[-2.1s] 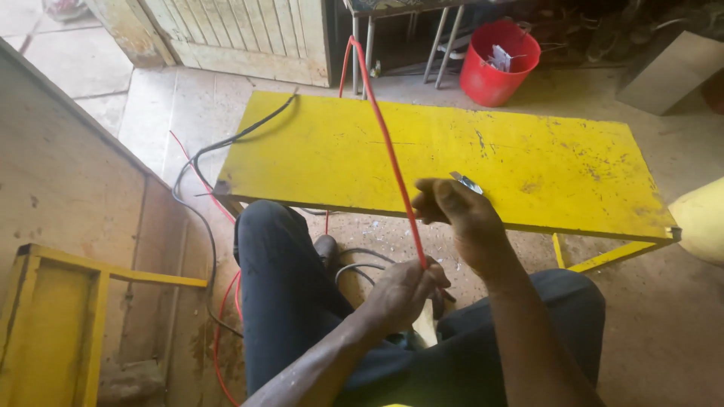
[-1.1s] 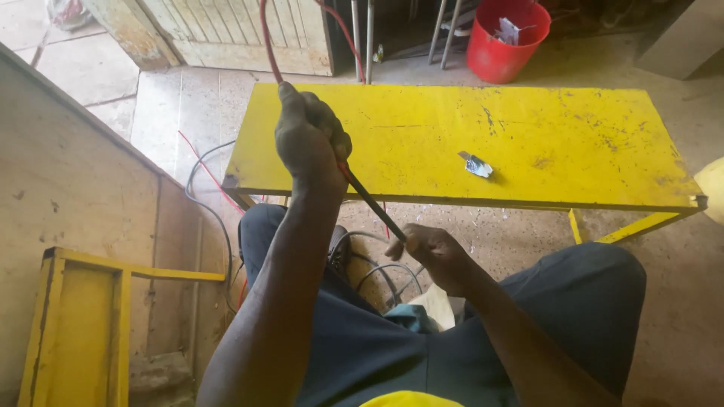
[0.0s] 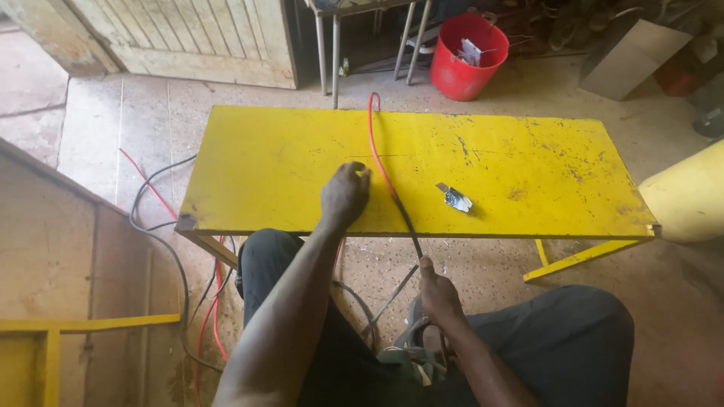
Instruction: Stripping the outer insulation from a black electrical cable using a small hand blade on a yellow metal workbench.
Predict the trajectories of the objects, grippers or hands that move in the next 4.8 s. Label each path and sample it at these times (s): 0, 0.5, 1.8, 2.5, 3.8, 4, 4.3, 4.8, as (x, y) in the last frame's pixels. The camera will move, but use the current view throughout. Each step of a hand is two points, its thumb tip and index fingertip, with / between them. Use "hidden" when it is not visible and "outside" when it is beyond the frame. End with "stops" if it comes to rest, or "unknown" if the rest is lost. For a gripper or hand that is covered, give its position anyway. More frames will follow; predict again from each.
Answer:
black cable with exposed red core: (397, 200) (393, 193) (393, 198) (402, 196) (405, 188) (405, 193) (397, 191) (391, 190)
small blade with taped handle: (456, 199) (456, 199) (454, 200) (425, 197) hidden hidden (416, 211) (422, 210)
left hand: (368, 170)/(365, 169) (416, 226)/(392, 177) (387, 175)/(381, 177) (401, 161)/(385, 142) (396, 152)/(388, 134) (393, 152)/(386, 134) (377, 150)/(381, 132) (361, 144)/(346, 135)
right hand: (427, 260)/(416, 296) (427, 257)/(421, 296) (465, 202)/(474, 199) (412, 202)/(417, 206) (403, 187)/(415, 194) (403, 195)/(417, 201) (390, 213)/(410, 217) (393, 215)/(412, 217)

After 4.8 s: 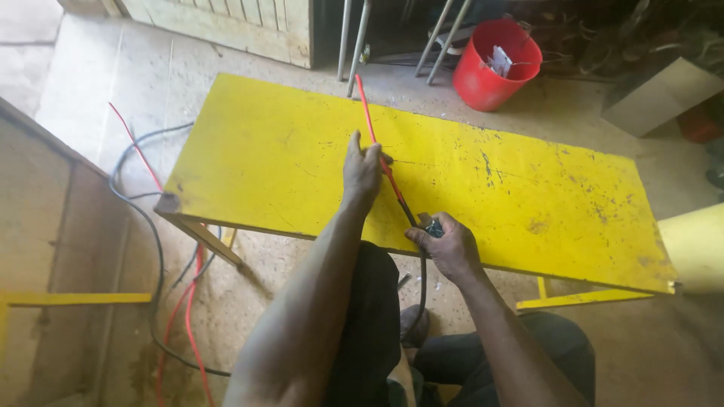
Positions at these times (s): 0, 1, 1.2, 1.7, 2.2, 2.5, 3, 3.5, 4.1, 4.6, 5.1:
black cable with exposed red core: (402, 200) (366, 273) (363, 276) (394, 246) (441, 229) (438, 228) (439, 224) (428, 229) (378, 205) (357, 215) (364, 264)
small blade with taped handle: (432, 228) (410, 318) (402, 314) (419, 321) (432, 307) (437, 299) (471, 287) (488, 214) stops
left hand: (376, 144)/(360, 131) (311, 191)/(330, 215) (308, 195)/(328, 223) (371, 188)/(382, 197) (440, 236)/(436, 186) (442, 200)/(448, 186) (448, 192)/(449, 169) (450, 182)/(423, 181) (378, 143)/(336, 167) (351, 211)/(357, 200) (363, 249)/(340, 250)
right hand: (401, 230)/(420, 234) (404, 315)/(401, 319) (391, 314)/(393, 316) (431, 298)/(422, 305) (450, 277)/(437, 293) (454, 273)/(440, 286) (483, 260)/(472, 270) (481, 216)/(491, 206) (455, 298)/(430, 300) (418, 272)/(417, 273) (362, 307)/(360, 333)

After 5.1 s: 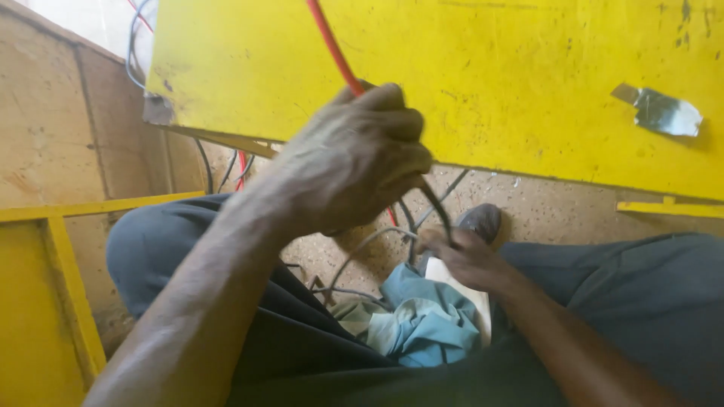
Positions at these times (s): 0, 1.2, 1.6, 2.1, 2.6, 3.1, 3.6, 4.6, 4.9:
black cable with exposed red core: (425, 188) (491, 115) (424, 227) (361, 175) (435, 141) (417, 131) (460, 94) (463, 106) (442, 100)
left hand: (428, 183)/(392, 184) (495, 109)/(480, 91) (432, 239)/(408, 235) (78, 304)/(25, 271) (304, 300)/(303, 299) (292, 275)/(294, 272) (301, 223)/(303, 216) (220, 243)/(194, 207) (322, 309)/(325, 305)
right hand: (421, 232)/(417, 258) (510, 235)/(517, 230) (423, 261)/(427, 280) (395, 261)/(400, 262) (436, 235)/(435, 262) (431, 240)/(444, 259) (456, 216)/(443, 223) (431, 235)/(427, 226) (437, 231)/(434, 228)

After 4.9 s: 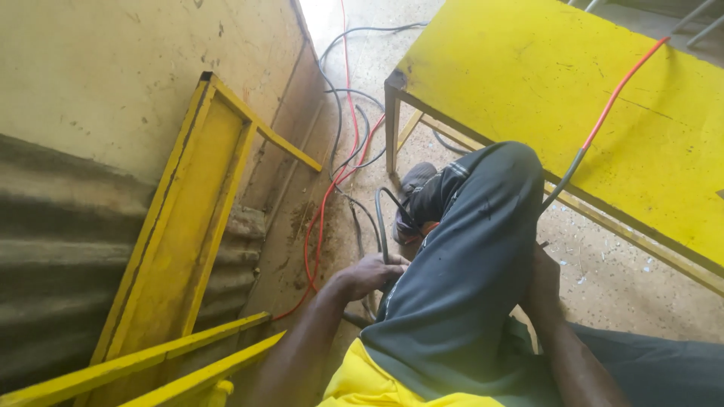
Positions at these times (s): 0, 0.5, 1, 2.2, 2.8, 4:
black cable with exposed red core: (580, 155) (639, 164) (618, 144) (556, 154) (545, 181) (641, 111)
left hand: (414, 270)/(415, 269) (342, 133)/(346, 144) (368, 157)/(363, 164) (590, 240)/(567, 230) (537, 180)/(539, 161) (596, 127)/(596, 112)
right hand: (520, 263)/(518, 260) (524, 238)/(520, 238) (529, 226)/(519, 228) (584, 273)/(578, 243) (577, 261)/(567, 272) (621, 253)/(591, 286)

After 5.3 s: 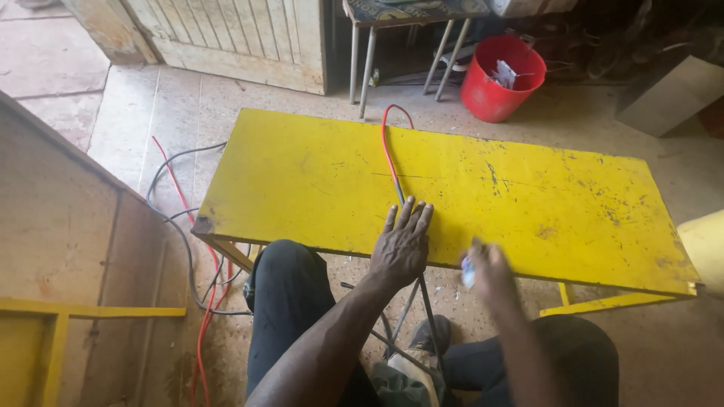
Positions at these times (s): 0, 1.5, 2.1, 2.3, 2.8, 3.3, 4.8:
black cable with exposed red core: (400, 197) (369, 219) (357, 201) (401, 205) (423, 209) (418, 203) (428, 205)
small blade with taped handle: (468, 270) hidden (388, 262) (408, 256) (459, 241) (445, 231) hidden
left hand: (423, 239)/(430, 207) (380, 177)/(386, 172) (370, 152)/(371, 141) (395, 176)/(380, 183) (420, 199)/(412, 197) (414, 170)/(402, 153) (413, 172)/(408, 152)
right hand: (474, 246)/(471, 249) (422, 239)/(424, 238) (373, 257)/(380, 250) (428, 249)/(434, 241) (439, 242)/(451, 233) (429, 226)/(439, 227) (427, 203)/(438, 209)

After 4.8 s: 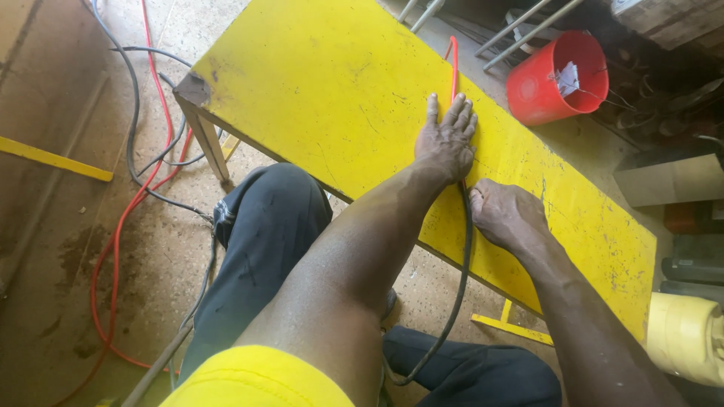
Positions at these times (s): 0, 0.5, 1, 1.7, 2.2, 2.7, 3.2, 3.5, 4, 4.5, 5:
right hand: (479, 193)/(479, 202) (476, 200)/(478, 208) (479, 209)/(479, 220) (476, 219)/(474, 231) (476, 216)/(481, 234) (473, 220)/(477, 230) (470, 229)/(473, 235) (465, 235)/(473, 241) (463, 253)/(471, 257) (461, 262)/(467, 267) (454, 276)/(463, 278)

